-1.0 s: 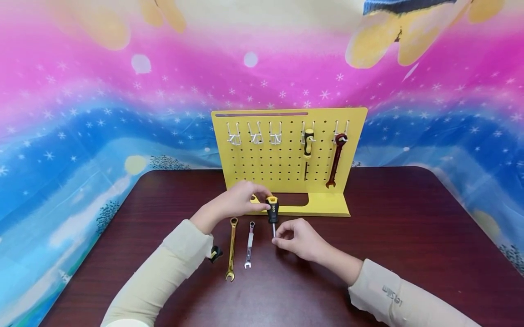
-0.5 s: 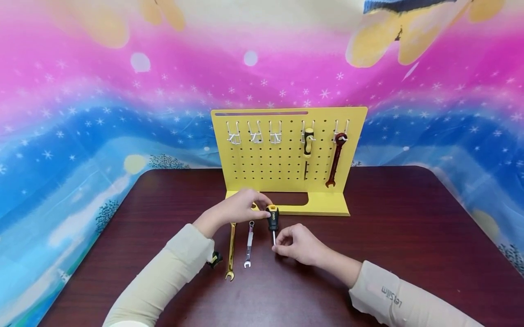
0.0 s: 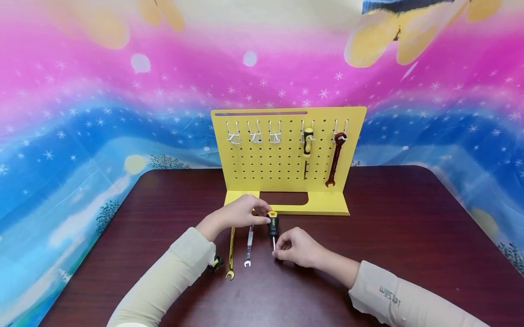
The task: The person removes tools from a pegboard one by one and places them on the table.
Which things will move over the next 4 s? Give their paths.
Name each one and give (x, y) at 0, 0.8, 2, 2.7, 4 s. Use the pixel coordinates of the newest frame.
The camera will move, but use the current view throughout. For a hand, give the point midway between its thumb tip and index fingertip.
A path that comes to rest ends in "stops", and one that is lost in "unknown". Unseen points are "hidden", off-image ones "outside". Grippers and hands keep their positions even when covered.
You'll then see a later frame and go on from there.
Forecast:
left hand: (273, 218) (271, 226) (271, 228) (263, 208) (292, 137)
right hand: (278, 257) (277, 262) (281, 260) (304, 234) (314, 192)

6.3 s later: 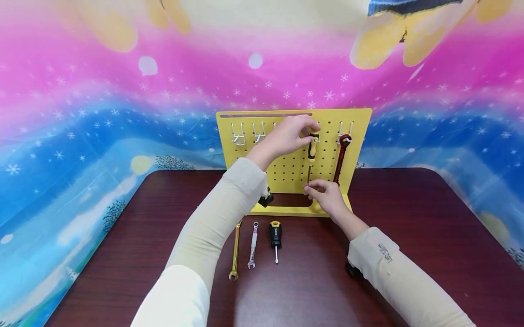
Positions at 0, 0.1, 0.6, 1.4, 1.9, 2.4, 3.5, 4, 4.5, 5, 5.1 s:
long yellow and black screwdriver: (311, 159) (312, 160) (313, 163) (312, 165) (313, 166) (313, 169) (309, 186) (307, 196) (304, 207) (301, 216) (300, 219)
left hand: (320, 134) (320, 135) (320, 137) (321, 139) (322, 139) (320, 140) (316, 157) (312, 166) (308, 177) (304, 186) (304, 189)
right hand: (308, 187) (309, 188) (311, 194) (307, 201) (308, 201) (307, 205) (307, 224) (307, 234) (306, 246) (305, 257) (305, 260)

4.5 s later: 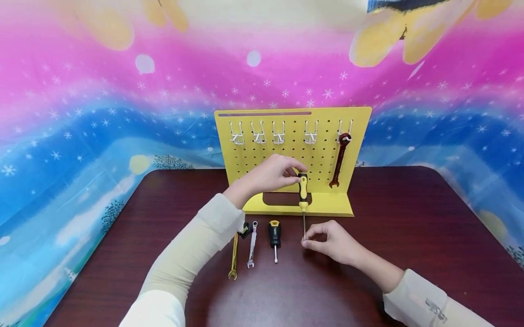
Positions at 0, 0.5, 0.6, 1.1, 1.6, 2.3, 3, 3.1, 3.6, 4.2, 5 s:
long yellow and black screwdriver: (304, 206) (301, 215) (300, 218) (300, 228) (299, 237) (298, 243) (298, 245) (298, 245) (296, 248) stops
left hand: (307, 176) (304, 186) (303, 188) (302, 199) (300, 208) (299, 216) (298, 219) (299, 220) (298, 220) (297, 217) (298, 182)
right hand: (306, 245) (305, 257) (305, 260) (306, 270) (307, 280) (309, 285) (308, 285) (308, 285) (306, 284) (315, 272) (338, 233)

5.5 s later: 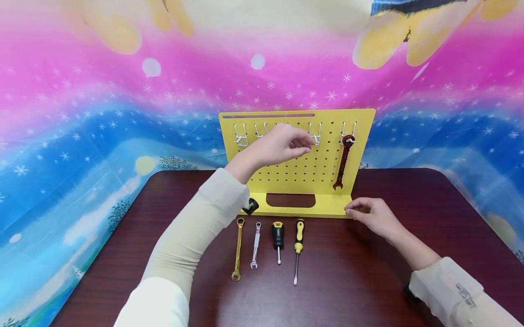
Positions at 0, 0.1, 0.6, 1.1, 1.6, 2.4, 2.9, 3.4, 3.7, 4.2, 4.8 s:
red combination wrench: (343, 163) (343, 163) (343, 163) (343, 163) (343, 163) (342, 164) (344, 167) (346, 170) (349, 173) stops
left hand: (315, 148) (319, 145) (334, 131) (344, 131) (350, 133) (353, 137) (353, 137) (354, 138) (355, 139) stops
right hand: (350, 211) (351, 207) (354, 194) (349, 188) (343, 186) (342, 189) (347, 194) (348, 200) (351, 203) stops

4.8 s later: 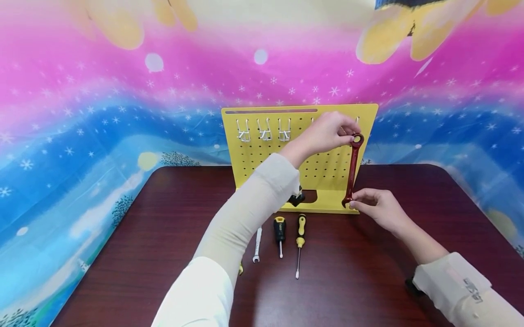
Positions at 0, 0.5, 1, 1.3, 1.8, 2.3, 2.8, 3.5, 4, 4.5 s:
red combination wrench: (353, 171) (353, 177) (350, 185) (348, 191) (342, 202) (337, 213) (333, 225) (328, 237) (327, 241) (326, 243)
left hand: (361, 135) (360, 143) (355, 151) (352, 156) (345, 166) (339, 176) (333, 187) (326, 200) (325, 206) (324, 207)
right hand: (353, 203) (353, 210) (354, 222) (352, 228) (349, 238) (345, 249) (342, 261) (341, 274) (341, 279) (342, 279)

